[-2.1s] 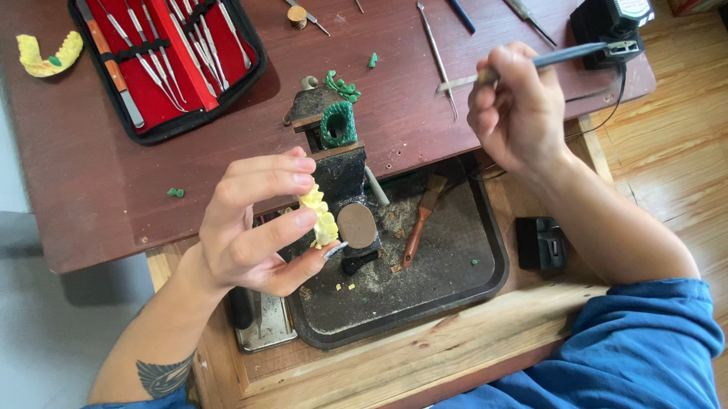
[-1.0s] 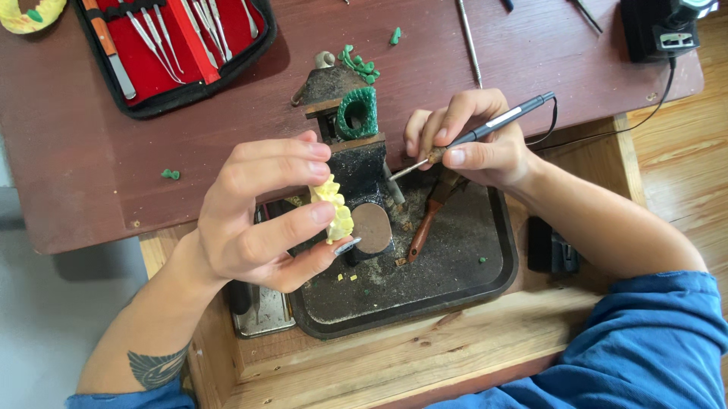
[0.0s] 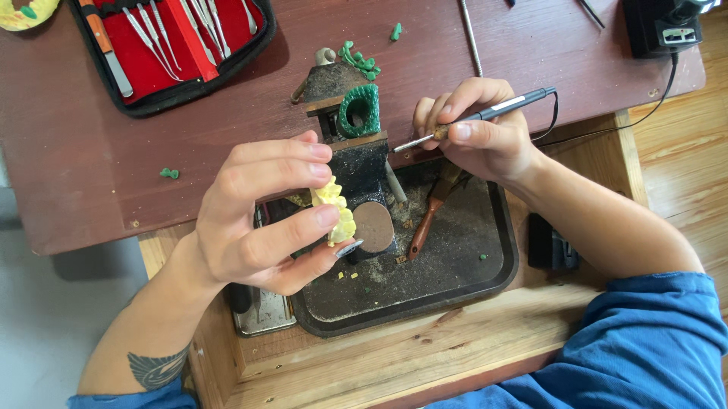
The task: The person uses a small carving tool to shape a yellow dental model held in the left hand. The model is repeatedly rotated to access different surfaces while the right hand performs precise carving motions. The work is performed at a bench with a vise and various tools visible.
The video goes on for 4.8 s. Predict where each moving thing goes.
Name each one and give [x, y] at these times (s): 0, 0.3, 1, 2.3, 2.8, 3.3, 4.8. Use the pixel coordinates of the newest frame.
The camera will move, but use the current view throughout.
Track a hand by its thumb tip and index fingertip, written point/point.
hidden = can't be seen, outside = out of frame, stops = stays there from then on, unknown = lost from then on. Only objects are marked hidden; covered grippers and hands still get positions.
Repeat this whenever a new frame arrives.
yellow dental model: [334, 211] [332, 210] [337, 226] stops
corded wax carving pen: [478, 118] [478, 110] [474, 100] [463, 100] stops
left hand: [341, 236]/[329, 217] [339, 239]/[325, 214] [344, 255]/[342, 206] [345, 256]/[342, 207] [346, 255]/[340, 207] stops
right hand: [455, 134]/[446, 121] [465, 120]/[454, 108] [454, 107]/[449, 95] [445, 109]/[439, 93] stops

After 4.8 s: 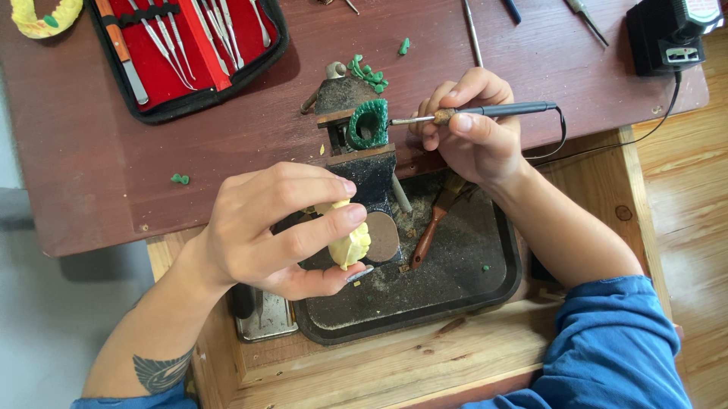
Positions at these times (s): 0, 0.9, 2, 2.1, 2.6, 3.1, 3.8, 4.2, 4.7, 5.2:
corded wax carving pen: [474, 112] [475, 114] [474, 110] [474, 110] [473, 113] [473, 112] [473, 114] [473, 112] [473, 111] [486, 185]
right hand: [453, 123]/[452, 106] [453, 123]/[452, 108] [452, 118]/[452, 104] [454, 119]/[453, 105] [454, 119]/[452, 106] [453, 120]/[452, 106] [453, 120]/[451, 106] [453, 120]/[451, 104] [450, 119]/[450, 104] [466, 205]/[459, 184]

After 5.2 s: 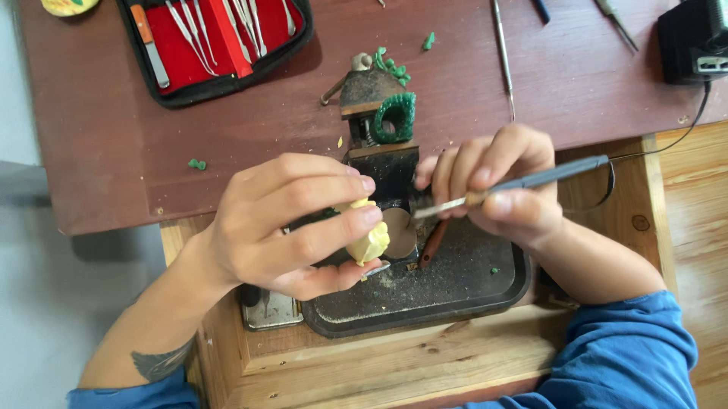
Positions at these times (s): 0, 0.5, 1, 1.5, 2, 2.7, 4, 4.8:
corded wax carving pen: [512, 187] [492, 203] [493, 208] [493, 209] [492, 211] [492, 213] [490, 216] [488, 209]
left hand: [372, 262]/[372, 216] [377, 263]/[367, 224] [379, 264]/[359, 222] stops
right hand: [489, 207]/[483, 186] [459, 225]/[453, 207] [452, 230]/[451, 212] [449, 232]/[448, 212] [448, 233]/[445, 214] [445, 232]/[447, 215] [445, 232]/[450, 216] [445, 224]/[447, 205]

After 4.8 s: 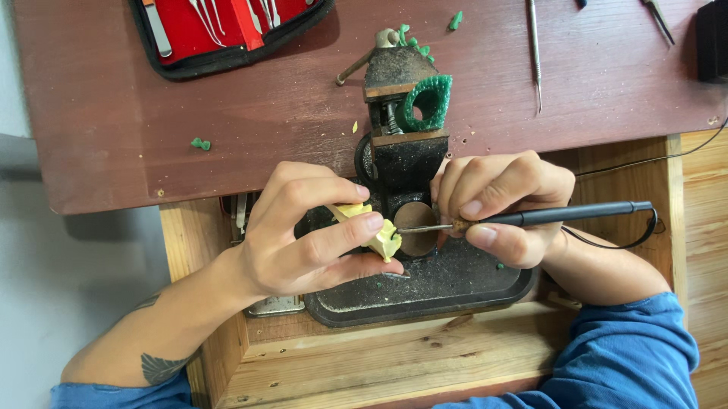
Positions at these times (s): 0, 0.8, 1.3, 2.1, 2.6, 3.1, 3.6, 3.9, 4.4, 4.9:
corded wax carving pen: [524, 218] [526, 218] [531, 210] [536, 114] [534, 112] [534, 113] [534, 113] [533, 113] [535, 112] [542, 112]
left hand: [400, 265]/[376, 223] [401, 266]/[372, 220] [399, 267]/[370, 218] [395, 261]/[376, 212] [394, 252]/[388, 220] [387, 249]/[385, 218] [383, 249]/[374, 208] [382, 252]/[373, 208] [389, 248]/[375, 205] [388, 247]/[373, 203]
right hand: [474, 232]/[478, 211] [476, 233]/[480, 212] [486, 227]/[487, 208] [518, 122]/[520, 102] [514, 118]/[516, 98] [512, 116]/[515, 99] [511, 117]/[516, 100] [512, 118]/[512, 101] [510, 116]/[513, 100] [518, 113]/[522, 99]

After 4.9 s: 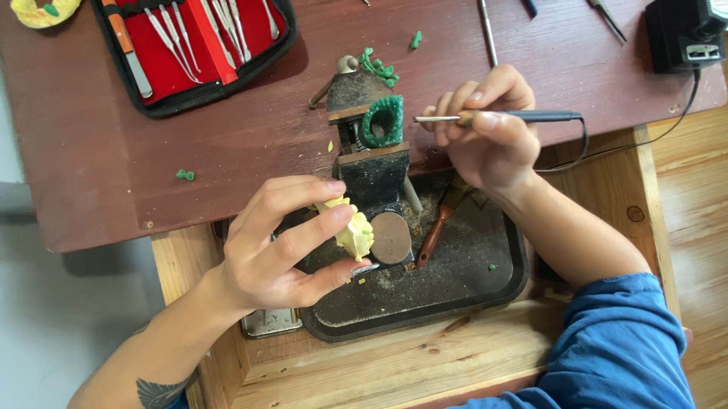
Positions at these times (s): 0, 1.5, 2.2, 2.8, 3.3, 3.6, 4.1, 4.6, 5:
corded wax carving pen: [497, 117] [482, 216] [483, 216] [481, 214] [480, 217] [481, 217] [480, 212] stops
left hand: [365, 256]/[344, 216] [374, 273]/[341, 215] stops
right hand: [475, 120]/[478, 107] [439, 232]/[444, 212] [441, 234]/[445, 215] [438, 231]/[443, 208] [439, 232]/[445, 212] [439, 232]/[444, 212] [440, 228]/[443, 207] stops

